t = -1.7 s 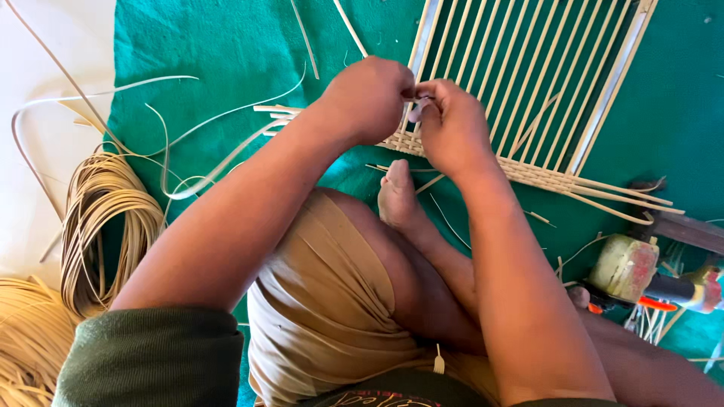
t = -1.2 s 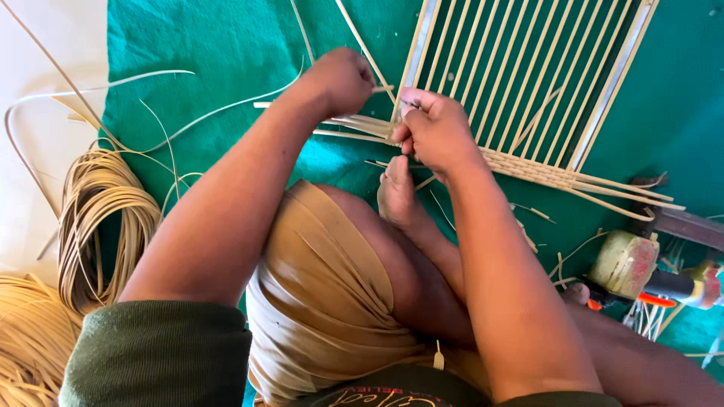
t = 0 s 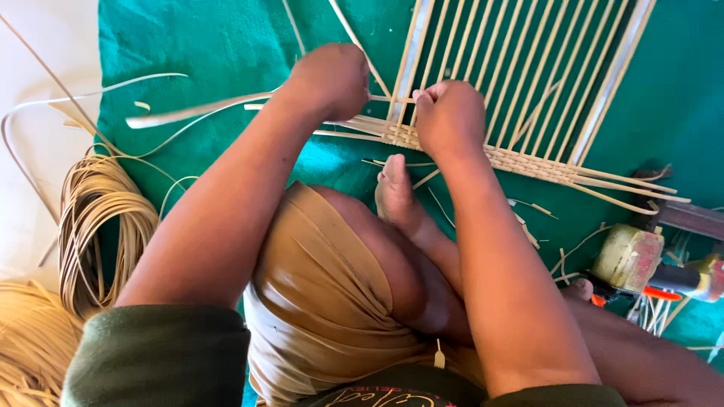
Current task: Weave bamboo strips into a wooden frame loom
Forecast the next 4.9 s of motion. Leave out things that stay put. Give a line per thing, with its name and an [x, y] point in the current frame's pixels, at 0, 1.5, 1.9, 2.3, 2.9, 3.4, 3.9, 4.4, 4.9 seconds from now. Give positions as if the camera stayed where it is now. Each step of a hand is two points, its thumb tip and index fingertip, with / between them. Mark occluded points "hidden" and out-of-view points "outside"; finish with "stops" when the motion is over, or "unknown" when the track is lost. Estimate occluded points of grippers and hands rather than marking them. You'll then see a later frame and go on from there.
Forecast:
thin flat bamboo strip: [271, 96] [343, 90] [360, 89] [374, 88] [379, 88] [377, 86] [391, 86] [482, 109] [483, 111]
left hand: [364, 94]/[355, 90] [327, 78]/[327, 82] [343, 84]/[350, 90] [353, 86]/[370, 89] [363, 84]/[360, 94] [368, 80]/[368, 87] [376, 80]/[375, 87] [354, 94]/[355, 108] [374, 48]/[352, 96]
right hand: [418, 91]/[421, 109] [491, 101]/[497, 110] [518, 103]/[524, 128] [534, 106]/[528, 122] [564, 111]/[570, 135] [588, 115]/[588, 132] [598, 132]/[596, 137] [687, 164]/[698, 185] [671, 156]/[682, 176]

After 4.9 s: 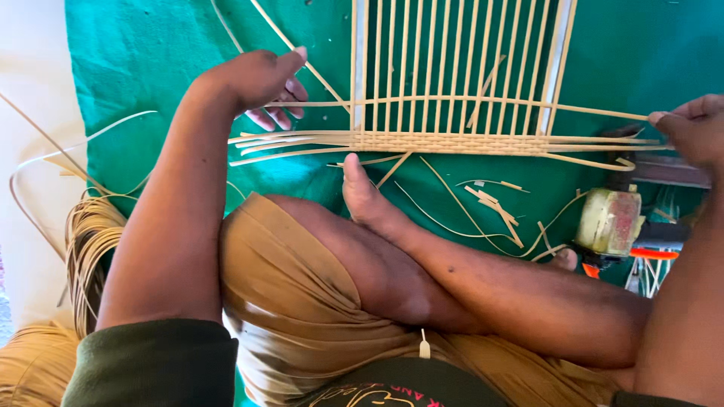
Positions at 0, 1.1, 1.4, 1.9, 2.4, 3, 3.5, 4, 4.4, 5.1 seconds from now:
thin flat bamboo strip: [443, 97] [433, 129] [429, 129] [434, 132] [433, 123] [437, 126] [425, 135] stops
left hand: [305, 54]/[300, 102] [405, 141]/[400, 135] [478, 136]/[478, 128] [473, 141]/[483, 126] [338, 115]/[341, 116] [337, 131]/[346, 127] [286, 148]/[296, 148] [278, 148]/[281, 153] [332, 211]/[335, 211] [231, 131]/[231, 119]
right hand: [649, 110]/[665, 127] [445, 153]/[450, 132] [507, 151]/[520, 107] [506, 151]/[511, 131] [371, 152]/[367, 114] [373, 150]/[368, 125] [371, 148]/[368, 126] [413, 189]/[419, 174] [419, 188]/[425, 172] [286, 129]/[282, 121]

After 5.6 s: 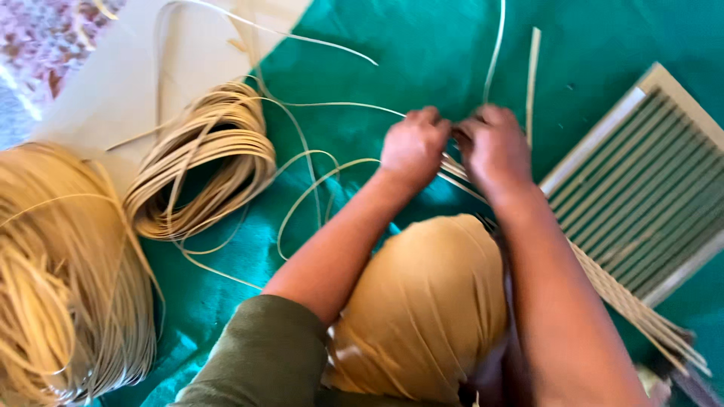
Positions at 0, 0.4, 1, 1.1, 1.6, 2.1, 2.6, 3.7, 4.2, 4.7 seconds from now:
thin flat bamboo strip: [277, 103] [320, 127] [516, 69] [516, 76] [391, 45] [369, 127] [449, 103] [470, 128] [489, 141] [514, 161]
left hand: [443, 137]/[441, 139] [517, 175]/[504, 173] [611, 211]/[612, 207] [620, 198]/[626, 187] [511, 166]/[522, 155] [488, 179]/[499, 174] [513, 171]/[513, 167] [484, 154]/[484, 155] [495, 157]/[491, 156] [518, 162]/[501, 154]
right hand: [455, 134]/[458, 131] [534, 178]/[538, 186] [612, 206]/[619, 234] [635, 207]/[627, 223] [559, 199]/[546, 183] [558, 195]/[555, 213] [586, 210]/[577, 226] [610, 229]/[614, 237] [628, 244]/[622, 258] [645, 253]/[640, 263]

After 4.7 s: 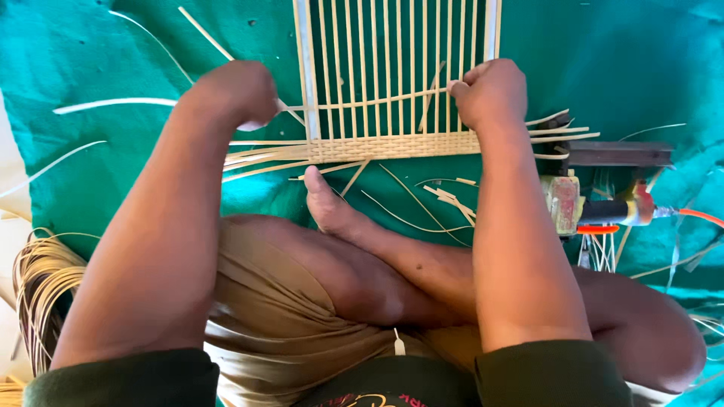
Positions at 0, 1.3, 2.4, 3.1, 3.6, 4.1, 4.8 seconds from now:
thin flat bamboo strip: [278, 109] [430, 98] [389, 99] [410, 116] [388, 135] [395, 130] [381, 134]
left hand: [279, 107]/[267, 112] [300, 116]/[276, 128] [351, 109]/[347, 107] [363, 130]/[365, 121] [406, 121]/[407, 116] [429, 136]/[439, 126] [473, 148]/[475, 143]
right hand: [453, 82]/[461, 92] [584, 93]/[595, 115] [377, 135]/[381, 105] [373, 154]/[377, 117] [451, 145]/[454, 95] [454, 145]/[456, 124] [499, 133]/[499, 135]

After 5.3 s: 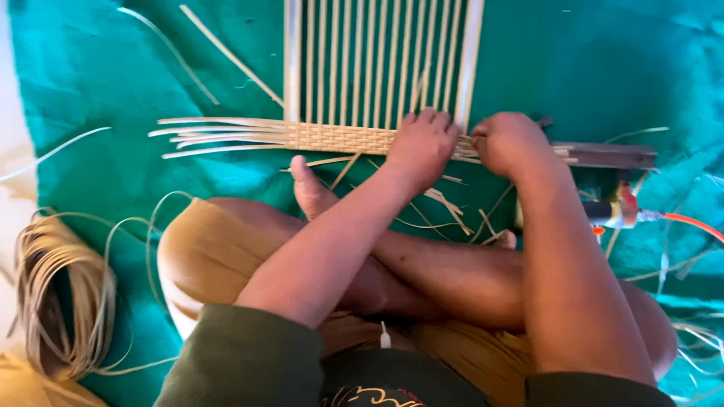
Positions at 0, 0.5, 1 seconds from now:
left hand: [449, 138]/[450, 138] [414, 194]/[415, 201] [403, 239]/[404, 239]
right hand: [476, 134]/[479, 141] [455, 162]/[455, 147] [410, 226]/[414, 222]

